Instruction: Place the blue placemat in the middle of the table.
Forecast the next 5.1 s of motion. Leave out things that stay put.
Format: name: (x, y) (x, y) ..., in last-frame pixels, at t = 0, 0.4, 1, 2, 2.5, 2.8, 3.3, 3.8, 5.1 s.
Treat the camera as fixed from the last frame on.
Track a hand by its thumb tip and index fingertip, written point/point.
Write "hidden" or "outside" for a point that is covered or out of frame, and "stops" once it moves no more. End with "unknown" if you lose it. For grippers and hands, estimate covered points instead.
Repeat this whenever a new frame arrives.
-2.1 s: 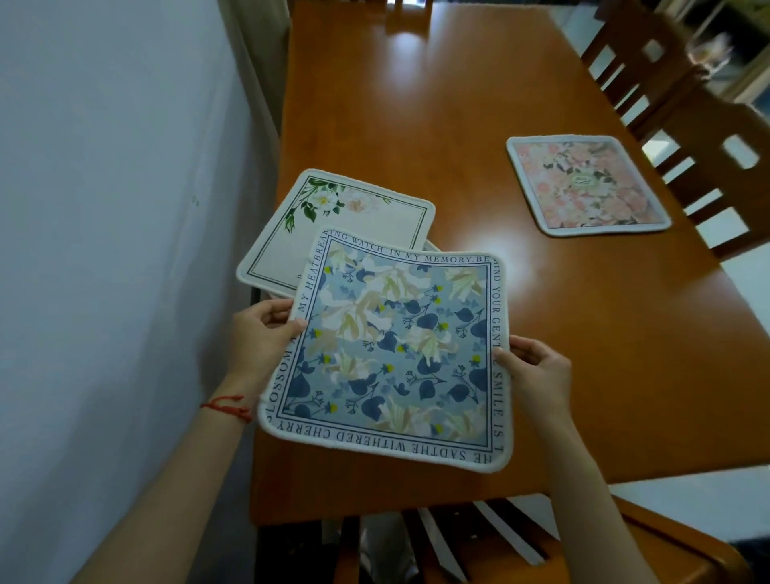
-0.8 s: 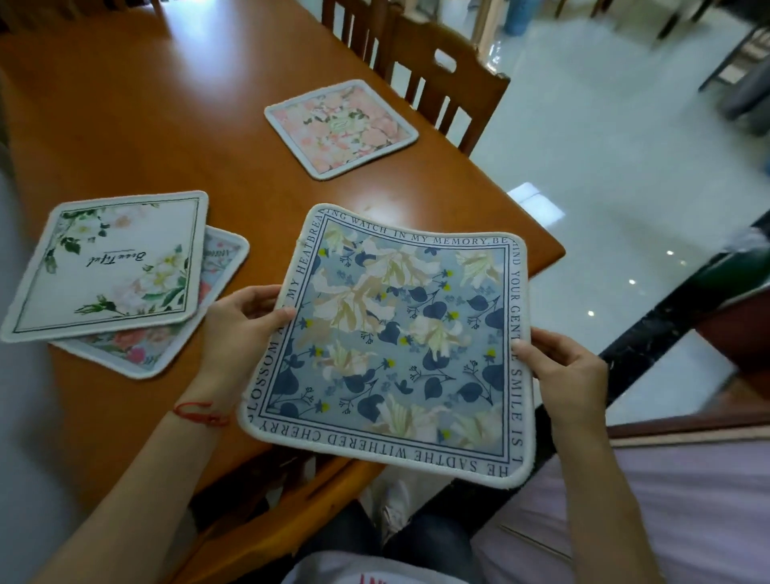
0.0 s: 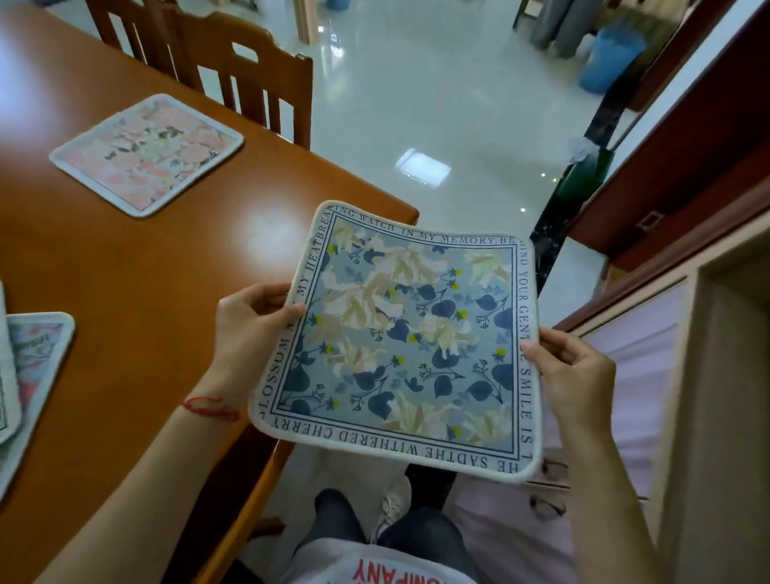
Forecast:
blue floral placemat: (404, 335) (459, 293) (487, 222) (531, 97) (526, 52) (519, 16) outside outside outside
left hand: (305, 304)/(299, 289) (365, 259)/(358, 245) (407, 189)/(399, 179) (471, 78)/(466, 69) (470, 36)/(464, 30) (465, 12)/(460, 3) outside outside outside
right hand: (522, 339)/(530, 323) (574, 316)/(586, 297) (586, 242)/(599, 226) (604, 106)/(614, 91) (589, 51)/(592, 44) (572, 12)/outside outside outside outside

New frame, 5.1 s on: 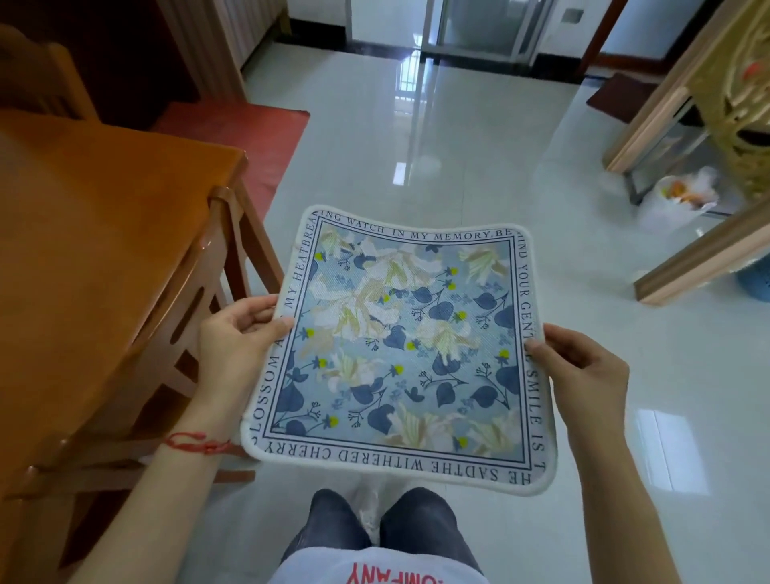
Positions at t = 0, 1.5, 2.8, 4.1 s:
blue floral placemat: (405, 338) (133, 233) (36, 279) (41, 298)
left hand: (293, 315)/(286, 296) (4, 292)/outside outside outside
right hand: (528, 341)/(532, 323) (198, 152)/(185, 142) (63, 199)/(58, 198) (74, 224)/(64, 221)

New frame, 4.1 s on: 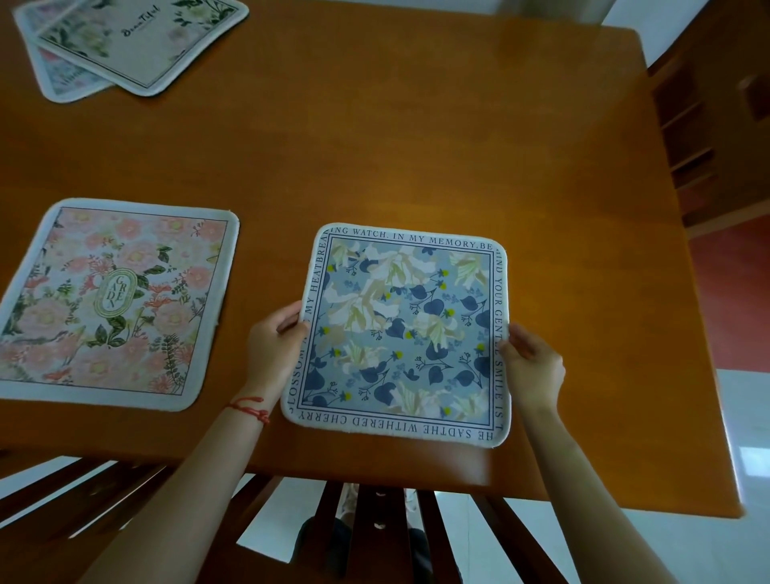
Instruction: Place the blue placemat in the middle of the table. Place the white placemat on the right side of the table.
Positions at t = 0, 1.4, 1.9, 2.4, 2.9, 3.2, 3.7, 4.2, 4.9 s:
blue floral placemat: (402, 329) (404, 328) (416, 304) stops
left hand: (305, 320)/(307, 300) (319, 345)/(315, 323) (282, 393)/(267, 363) (60, 500)/(50, 466) outside outside outside outside outside
right hand: (504, 338)/(506, 320) (479, 365)/(490, 332) (444, 368)/(449, 329) (253, 414)/(259, 367) outside outside outside outside outside

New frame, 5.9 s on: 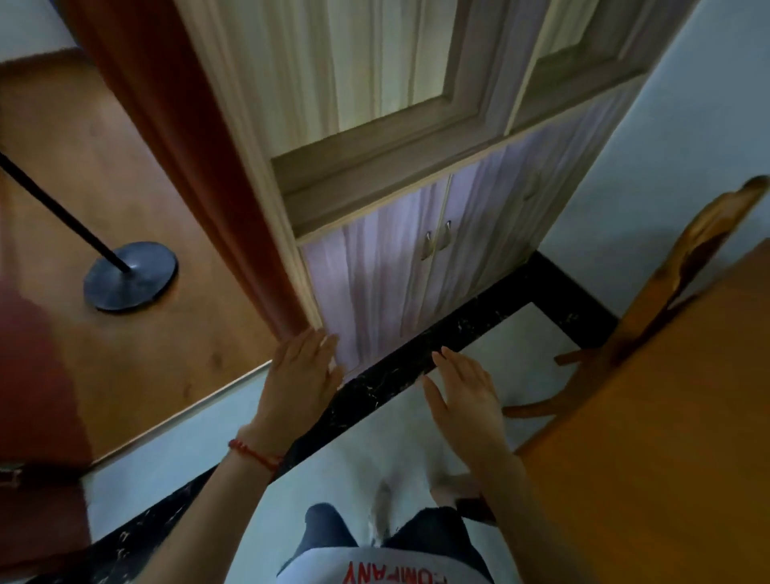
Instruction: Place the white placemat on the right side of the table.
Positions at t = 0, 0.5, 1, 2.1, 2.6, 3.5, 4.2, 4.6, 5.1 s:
left hand: (339, 357)/(330, 346) (470, 264)/(454, 267) (536, 210)/(522, 215) (740, 173)/(721, 182) outside outside outside outside outside
right hand: (426, 373)/(435, 366) (538, 310)/(546, 307) (597, 255)/(612, 260) outside outside outside outside outside outside

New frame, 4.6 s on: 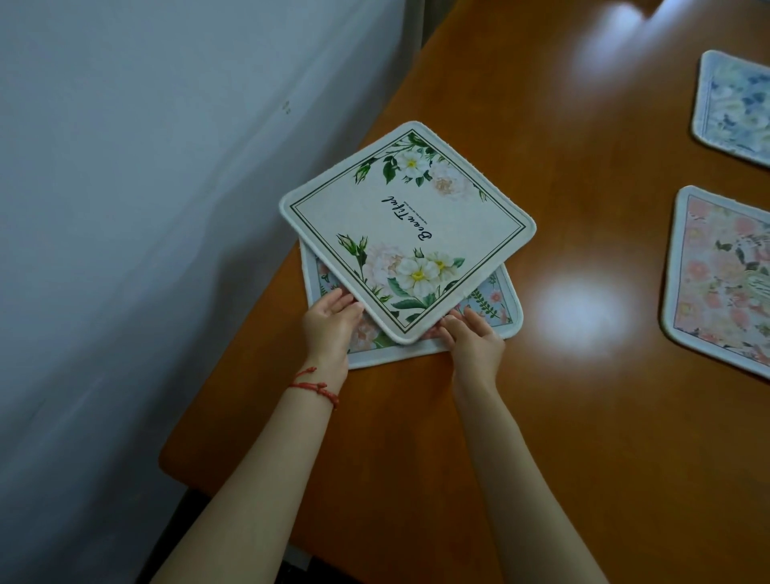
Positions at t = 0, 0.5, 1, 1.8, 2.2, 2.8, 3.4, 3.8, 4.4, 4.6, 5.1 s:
white floral placemat with 'Beautiful' text: (408, 223) (407, 224) (391, 255) (377, 291) (381, 325) (380, 321) (379, 316) (379, 323) (418, 379) (457, 402) (624, 541)
left hand: (363, 309)/(339, 292) (377, 312)/(370, 298) (332, 342)/(330, 327) (283, 368)/(277, 348) (273, 395)/(269, 372) (274, 371)/(267, 348) (275, 338)/(270, 324) (273, 333)/(274, 323) (303, 355)/(302, 336) (336, 370)/(338, 355) (509, 478)/(510, 458)
right hand: (443, 320)/(462, 311) (432, 314)/(439, 309) (457, 328)/(467, 323) (462, 368)/(470, 363) (461, 421)/(472, 413) (490, 365)/(499, 353) (473, 330)/(482, 321) (479, 335)/(480, 331) (542, 418)/(546, 412) (598, 465)/(610, 464) outside

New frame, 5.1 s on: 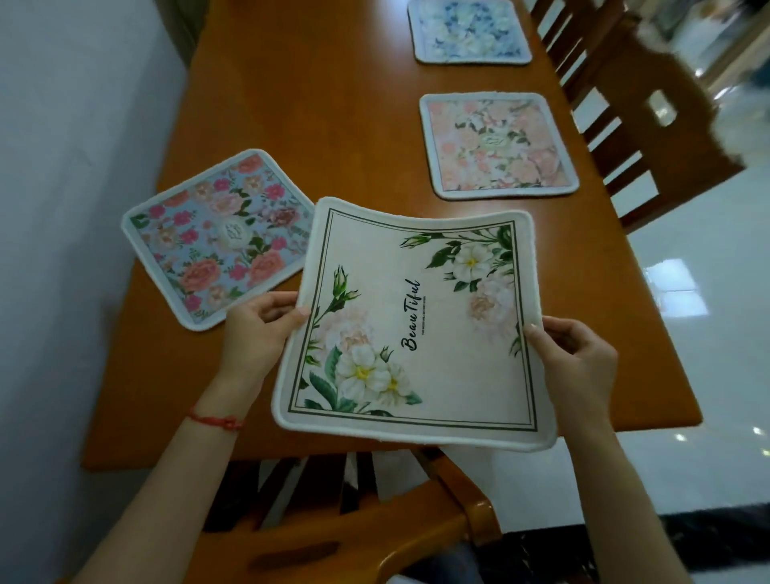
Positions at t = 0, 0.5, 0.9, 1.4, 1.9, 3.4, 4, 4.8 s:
white floral placemat with 'Beautiful' text: (415, 318) (587, 371) (685, 437) outside outside outside outside outside
left hand: (307, 307)/(305, 296) (470, 326)/(473, 313) (580, 351)/(582, 340) (717, 436)/(727, 434) outside outside outside outside
right hand: (523, 323)/(531, 318) (716, 416)/(729, 416) outside outside outside outside outside outside

